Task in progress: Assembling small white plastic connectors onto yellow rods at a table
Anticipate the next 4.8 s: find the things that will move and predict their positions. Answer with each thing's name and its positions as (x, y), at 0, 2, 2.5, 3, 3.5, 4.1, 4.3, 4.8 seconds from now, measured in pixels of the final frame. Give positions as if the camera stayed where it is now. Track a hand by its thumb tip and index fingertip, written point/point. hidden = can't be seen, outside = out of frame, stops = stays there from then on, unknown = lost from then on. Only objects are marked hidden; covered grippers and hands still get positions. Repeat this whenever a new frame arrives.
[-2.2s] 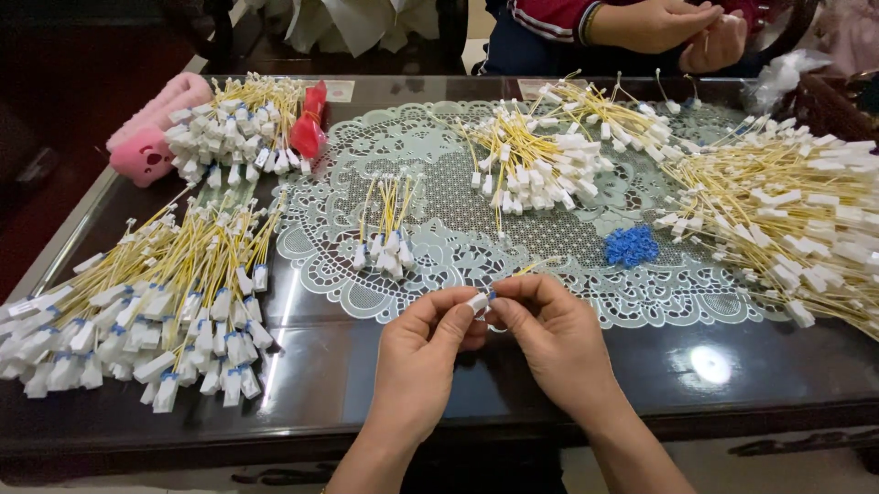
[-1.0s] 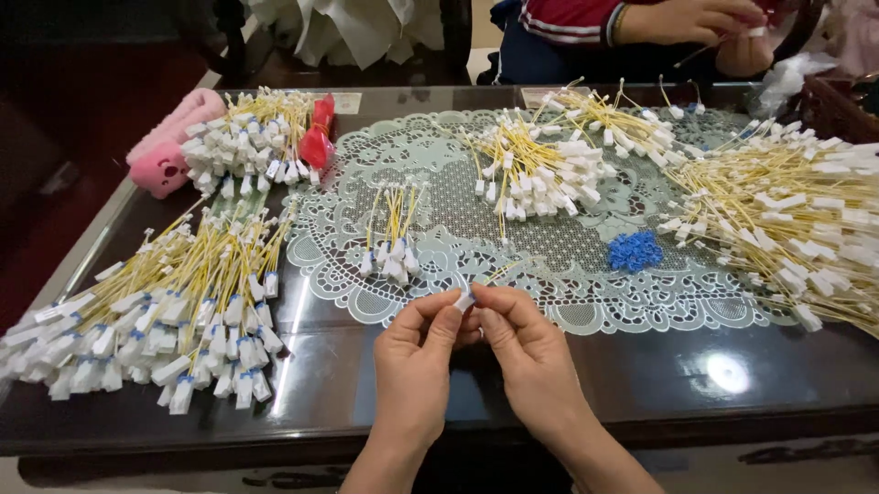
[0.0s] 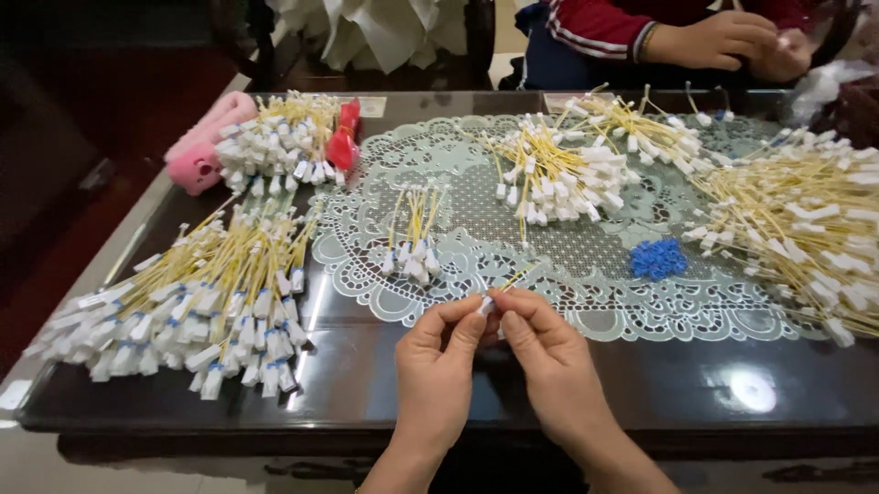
yellow wire with white connector: hidden (536, 155) (473, 227) (521, 363) (527, 361) (515, 315) (508, 308) (522, 319)
small blue plastic clip: hidden hidden hidden hidden (634, 286) (630, 286) (626, 308) (579, 306)
left hand: (480, 316)/(482, 304) (544, 160)/(536, 162) (491, 189)/(492, 183) (478, 311)/(479, 289) (468, 346)/(471, 328) (481, 340)/(484, 326) (479, 335)/(479, 321) (494, 328)/(489, 306)

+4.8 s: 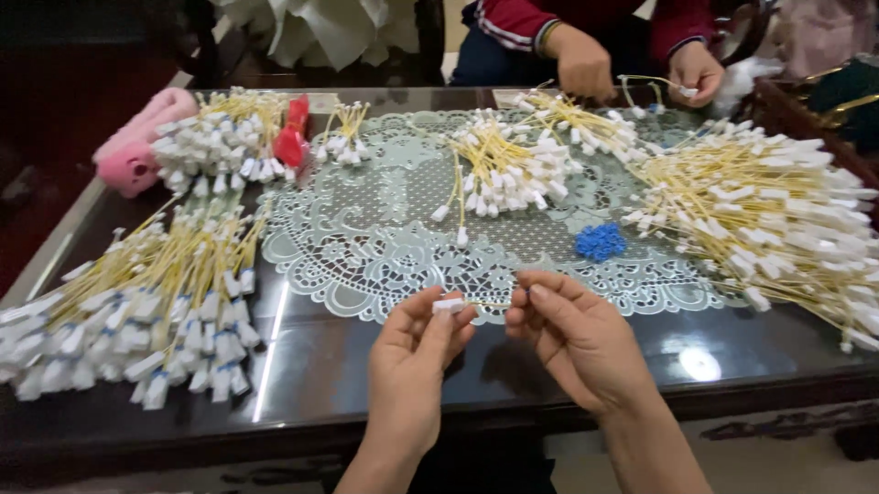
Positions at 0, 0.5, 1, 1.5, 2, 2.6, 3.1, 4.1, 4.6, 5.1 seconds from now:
yellow wire with white connector: (474, 303) (483, 291) (490, 278) (507, 279) (499, 275) (504, 276) (498, 283) (369, 218) (384, 217) (397, 216)
yellow wire with white connector: (452, 195) (452, 195) (452, 195) (452, 195) (452, 195) (452, 195) (452, 195) (452, 195) (452, 200) (426, 194)
small blue plastic clip: (526, 288) (471, 297) (470, 296) (466, 297) (469, 298) (477, 296) (470, 297) (371, 212) hidden hidden
left hand: (447, 314)/(443, 294) (445, 313)/(444, 300) (458, 320)/(457, 303) (451, 318)/(450, 298) (459, 320)/(462, 300) (463, 325)/(466, 301) (454, 318)/(459, 299) (379, 237)/(376, 221) (456, 216)/(445, 207) (416, 224)/(424, 212)
right hand: (535, 292)/(519, 278) (476, 303)/(475, 295) (481, 301)/(471, 293) (473, 310)/(470, 298) (478, 308)/(474, 300) (484, 305)/(479, 296) (483, 311)/(471, 295) (523, 306)/(513, 285) (602, 297)/(591, 285) (611, 224)/(605, 220)

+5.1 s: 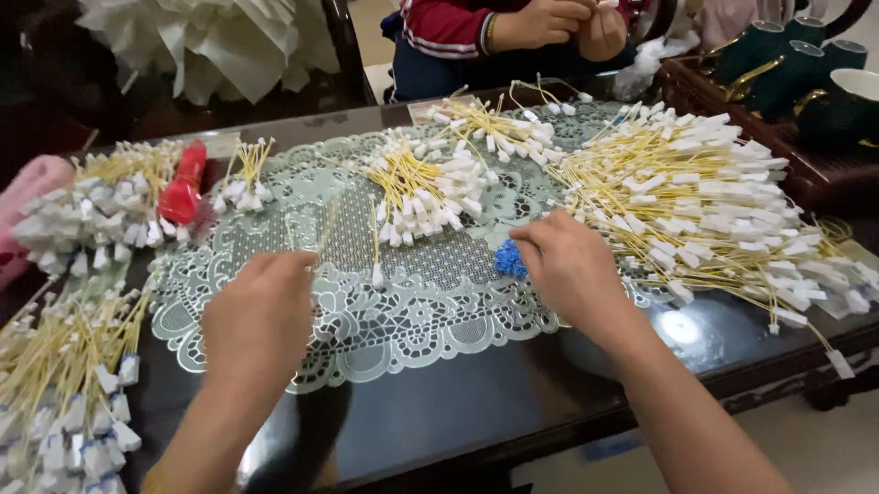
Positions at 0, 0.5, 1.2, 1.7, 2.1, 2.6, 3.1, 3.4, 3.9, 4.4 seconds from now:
yellow wire with white connector: (325, 239) (362, 336) (396, 345) (401, 331) (404, 349) (397, 347) (400, 344) (395, 353) (399, 357) (405, 351)
small blue plastic clip: hidden hidden (495, 343) (412, 373) (390, 378) (384, 369) (379, 370) (378, 369) (376, 375) (367, 373)
left hand: (305, 280)/(316, 264) (340, 400)/(351, 378) (381, 421)/(383, 382) (363, 407)/(373, 377) (349, 396)/(370, 375) (349, 395)/(367, 372) (353, 398)/(373, 374) (356, 395)/(374, 373) (352, 392)/(373, 375) (340, 379)/(372, 365)
right hand: (520, 243)/(515, 238) (517, 268)/(493, 260) (498, 347)/(498, 345) (418, 381)/(408, 364) (394, 390)/(396, 377) (394, 381)/(391, 366) (388, 379)/(384, 369) (389, 381)/(384, 374) (388, 381)/(379, 374) (379, 393)/(367, 376)

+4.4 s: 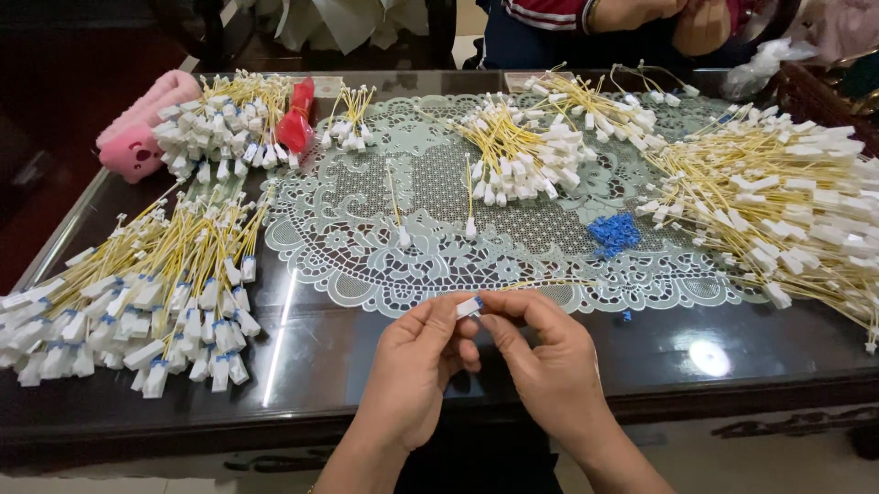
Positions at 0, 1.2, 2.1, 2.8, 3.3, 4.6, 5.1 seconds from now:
yellow wire with white connector: (511, 290) (380, 176) (371, 196) stops
yellow wire with white connector: (470, 200) (470, 200) (454, 194) (478, 288) (509, 269) (492, 279) (490, 279)
small blue plastic clip: (626, 316) hidden hidden (527, 322) (491, 316) (467, 305) (467, 296)
left hand: (451, 302)/(477, 297) (386, 208)/(385, 188) (466, 223)/(444, 230) (468, 315)/(479, 296) (461, 329)/(466, 306) (459, 324)/(463, 304) (458, 313)/(462, 294)
right hand: (491, 318)/(481, 302) (573, 298)/(574, 260) (623, 317)/(625, 314) (539, 321)/(525, 312) (493, 321)/(498, 316) (476, 316)/(469, 304) (477, 310)/(471, 302)

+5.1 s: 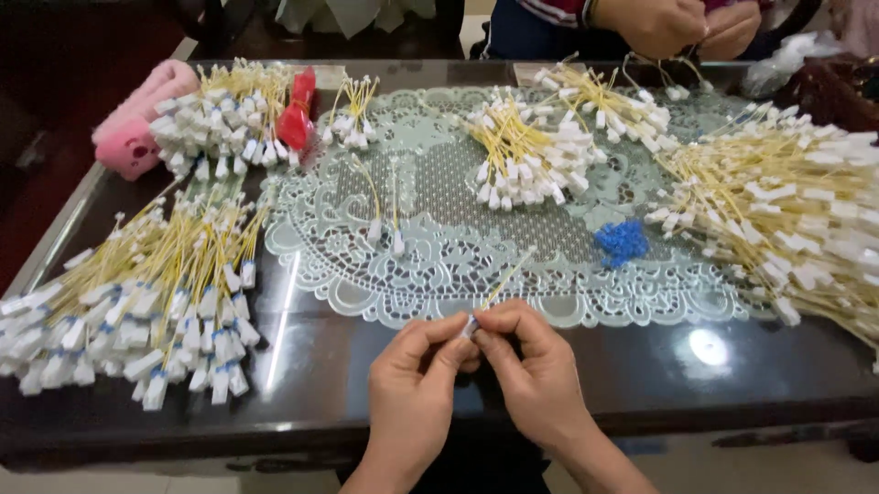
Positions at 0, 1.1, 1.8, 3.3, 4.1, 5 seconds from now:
yellow wire with white connector: (496, 294) (384, 215) stops
yellow wire with white connector: hidden (504, 165) (513, 254) (506, 277) (505, 278) (520, 289)
small blue plastic clip: hidden hidden hidden (572, 293) (517, 305) (495, 307)
left hand: (463, 338)/(468, 318) (499, 167)/(497, 184) (458, 289)/(466, 282) (464, 317)/(469, 300) (468, 316)/(473, 296) (470, 321)/(483, 306)
right hand: (482, 335)/(477, 326) (561, 300)/(549, 280) (611, 269)/(609, 256) (569, 301)/(573, 286) (524, 315)/(514, 297) (500, 321)/(501, 302)

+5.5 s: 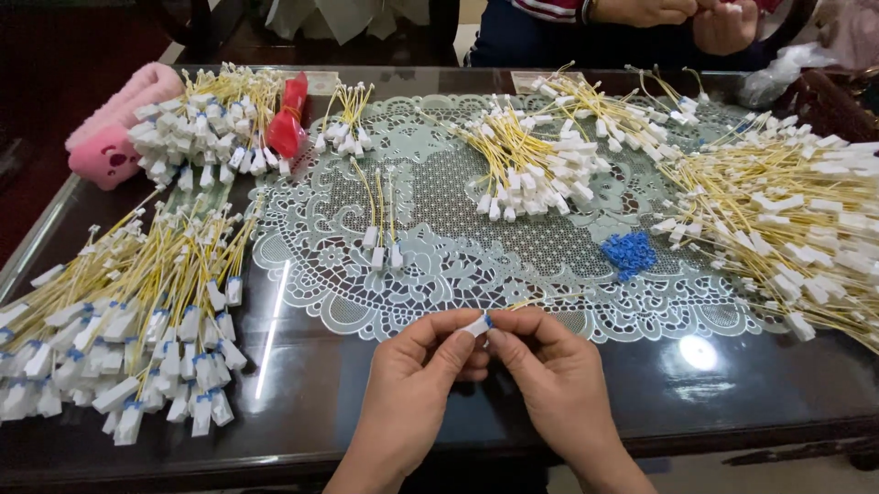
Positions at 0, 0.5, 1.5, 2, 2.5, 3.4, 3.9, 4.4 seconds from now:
yellow wire with white connector: (393, 225) (393, 225) (398, 212) (385, 79) hidden hidden hidden hidden
yellow wire with white connector: (371, 206) (371, 206) (384, 203) (376, 84) hidden hidden hidden hidden
yellow wire with white connector: (380, 226) (380, 226) (391, 212) (389, 85) hidden hidden hidden hidden
yellow wire with white connector: (503, 313) (501, 307) (391, 222) (399, 79) hidden hidden hidden hidden
yellow wire with white connector: hidden hidden hidden hidden (445, 113) (435, 58) (488, 89) (457, 155)
left hand: (473, 333)/(484, 317) (469, 329)/(479, 316) (421, 243)/(398, 230) (388, 112)/(384, 120) (408, 108)/(415, 102) (454, 79)/(452, 82) (479, 83)/(486, 93) (481, 123)/(477, 113)
right hand: (495, 337)/(488, 322) (487, 336)/(480, 328) (536, 346)/(519, 335) (524, 349)/(507, 342) stops

